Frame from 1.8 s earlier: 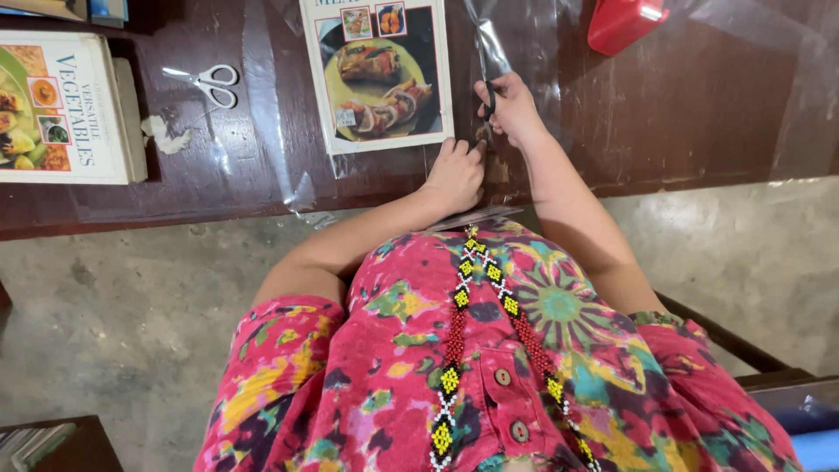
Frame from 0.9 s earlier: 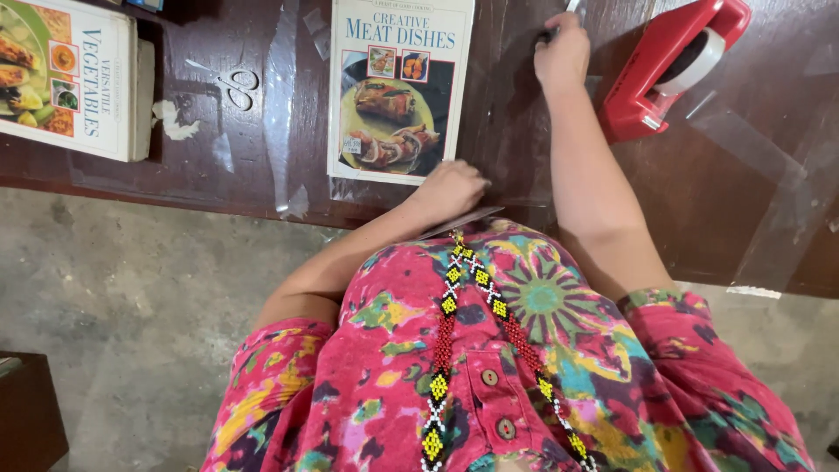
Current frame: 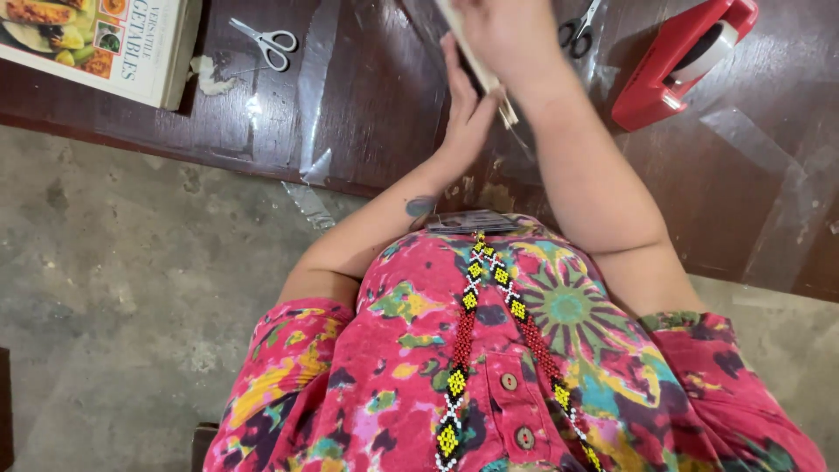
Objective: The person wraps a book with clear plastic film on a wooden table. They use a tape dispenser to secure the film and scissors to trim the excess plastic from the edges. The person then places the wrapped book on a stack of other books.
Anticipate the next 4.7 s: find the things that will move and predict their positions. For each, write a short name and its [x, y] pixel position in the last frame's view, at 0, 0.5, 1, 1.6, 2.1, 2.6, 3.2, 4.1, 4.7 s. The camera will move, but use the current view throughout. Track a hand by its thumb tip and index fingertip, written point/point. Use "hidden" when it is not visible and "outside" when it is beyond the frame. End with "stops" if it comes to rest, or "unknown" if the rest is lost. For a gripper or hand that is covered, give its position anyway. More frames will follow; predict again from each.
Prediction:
Creative Meat Dishes cookbook: [459, 46] [455, 68] [455, 78] [459, 79] [463, 81] [466, 78] [467, 74] stops
clear plastic film sheet: [439, 55] [544, 100] [547, 119] [550, 130] [555, 129] [562, 124] [565, 121] [567, 118] [569, 113]
left hand: [502, 91]/[457, 41] [453, 147]/[461, 140] [422, 154]/[417, 132] [424, 144]/[416, 121] [383, 116]/[422, 116] [391, 134]/[426, 133] [362, 130]/[381, 118] [414, 102]/[432, 98] [440, 123]/[452, 126]

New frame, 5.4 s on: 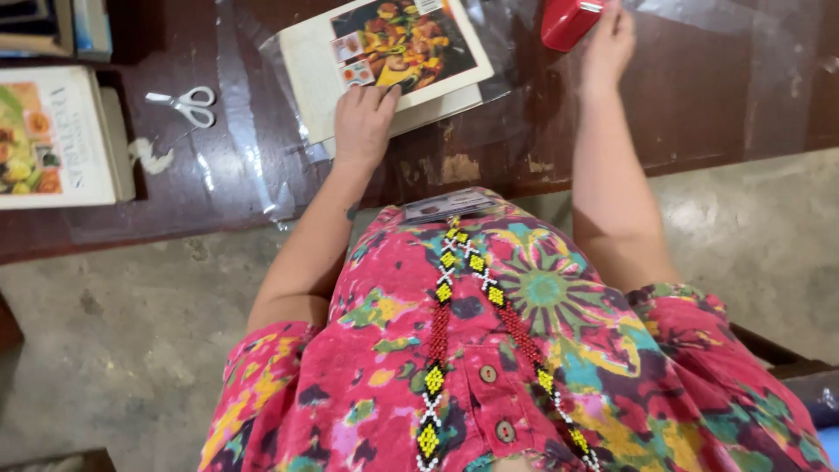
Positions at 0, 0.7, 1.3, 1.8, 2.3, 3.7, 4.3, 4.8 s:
Creative Meat Dishes cookbook: [387, 63] [386, 70] [375, 73] [366, 72] [370, 76] [366, 63] [359, 69] [350, 64]
clear plastic film sheet: [493, 63] [484, 55] [478, 57] [471, 54] [464, 58] [462, 39] [469, 54] [467, 46]
left hand: [389, 109]/[397, 86] [351, 93]/[317, 51] [289, 84]/[294, 93] [259, 47]/[310, 61] [260, 150]/[265, 145] [406, 121]/[391, 85] [362, 75]/[335, 40] [357, 59]/[329, 23]
right hand: [616, 4]/[606, 7] outside [397, 153]/[383, 130] [402, 134]/[387, 126] [409, 128]/[398, 124] [388, 111]/[378, 103] [376, 105]/[370, 99] [368, 104]/[360, 98]

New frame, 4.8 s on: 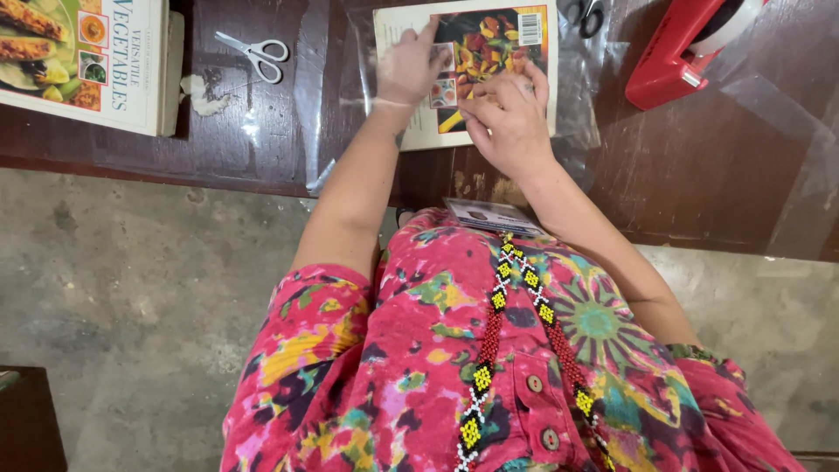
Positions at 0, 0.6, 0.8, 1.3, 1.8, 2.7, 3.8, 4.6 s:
clear plastic film sheet: [572, 84] [572, 84] [567, 86] [564, 92] [566, 103] [576, 93] [582, 84] [592, 84]
left hand: [445, 57]/[429, 14] [385, 31]/[429, 15] [359, 59]/[400, 39] [344, 240]/[346, 241] [435, 186]/[431, 172] [471, 145]/[469, 134] [474, 169]/[478, 135] [455, 112]/[466, 113]
right hand: [468, 117]/[465, 110] [472, 138]/[468, 129] [475, 143]/[469, 132] [473, 154]/[466, 145] [467, 183]/[466, 161] [510, 148]/[498, 143] [527, 128]/[514, 123] [567, 111]/[550, 101]

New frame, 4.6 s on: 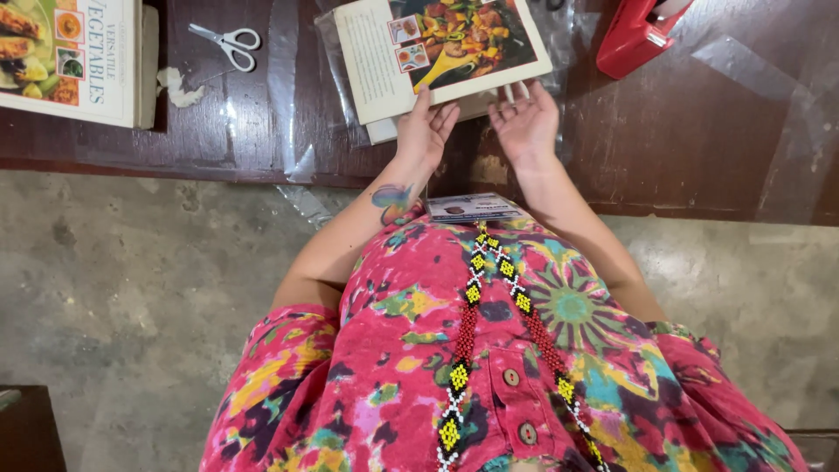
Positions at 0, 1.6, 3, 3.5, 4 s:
Creative Meat Dishes cookbook: [443, 50] [439, 52] [432, 38] [432, 28] [444, 34]
clear plastic film sheet: [557, 52] [554, 47] [539, 26] [541, 18] [563, 29]
left hand: [425, 89]/[437, 90] [434, 107]/[446, 85] unknown
right hand: [536, 82]/[520, 74] [663, 27]/[656, 31] outside outside outside

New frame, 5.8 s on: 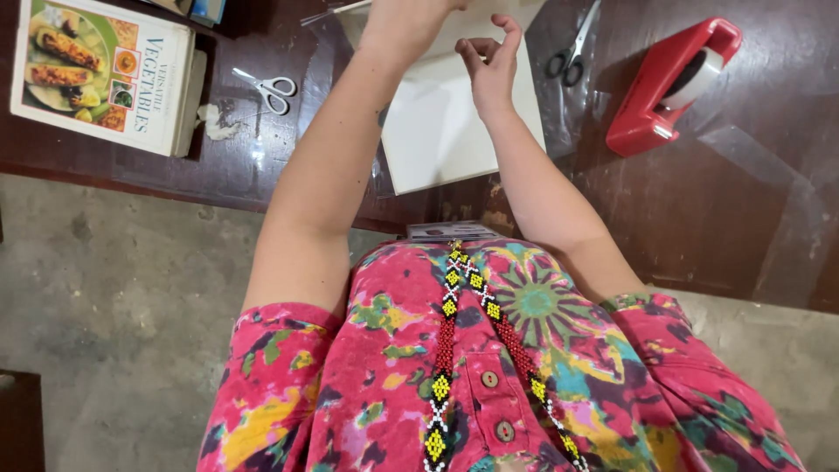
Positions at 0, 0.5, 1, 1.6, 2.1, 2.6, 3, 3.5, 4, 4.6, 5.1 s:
Creative Meat Dishes cookbook: [452, 102] [452, 105] [464, 107] [443, 132] [407, 172] [427, 145] [371, 98] [404, 102] [412, 71] stops
black-handled scissors: [573, 54] [573, 54] [573, 54] [573, 54] [573, 54] [568, 60] [548, 108] [553, 154] [558, 186] [569, 180] [566, 181]
clear plastic film sheet: [554, 105] [549, 102] [564, 108] [540, 116] [495, 146] [512, 96] [414, 184] [486, 171] [514, 155] [514, 161] [511, 163]
right hand: [459, 44]/[490, 17] [451, 66]/[453, 55] [465, 186]/[464, 186] [522, 166]/[553, 138] [493, 173]/[512, 150] [544, 98]/[558, 66] [560, 131]/[577, 106] [543, 165]/[557, 139] [537, 226]/[541, 180] [539, 209]/[554, 170] [536, 210]/[547, 174]

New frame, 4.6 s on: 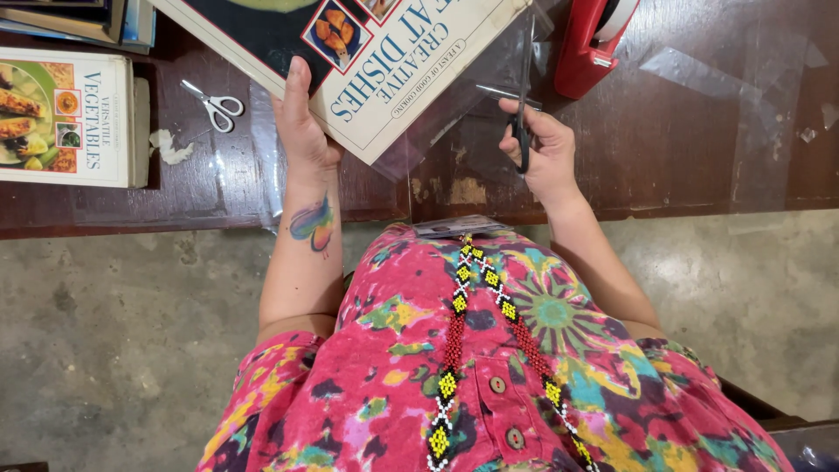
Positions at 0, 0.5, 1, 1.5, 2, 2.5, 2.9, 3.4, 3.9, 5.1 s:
Creative Meat Dishes cookbook: [347, 33] [344, 35] [333, 32] [330, 34] [335, 36] [345, 42] [348, 43] [289, 40] [316, 44] [297, 43]
black-handled scissors: [522, 108] [519, 109] [513, 118] [507, 115] [510, 107] [515, 107] [511, 107] [507, 115] [550, 43] [552, 36]
clear plastic film sheet: [465, 102] [463, 103] [455, 100] [453, 100] [457, 105] [465, 105] [441, 72] [448, 61] [468, 97] [474, 101]
left hand: [296, 65]/[302, 39] [293, 66]/[296, 42] [279, 64]/[291, 33] [277, 69]/[292, 37] [286, 71]/[302, 38] [289, 69]/[309, 41] [284, 25]/[303, 11] [292, 48]/[317, 19] [324, 79]/[329, 40] [353, 98]/[338, 60]
right hand: [500, 144]/[507, 104] [497, 145]/[501, 111] [491, 158]/[497, 118] [487, 151]/[490, 116] [489, 138]/[495, 103] [489, 140]/[497, 104] [492, 141]/[498, 111] [487, 154]/[487, 118] [515, 30]/[538, 4] [521, 30]/outside

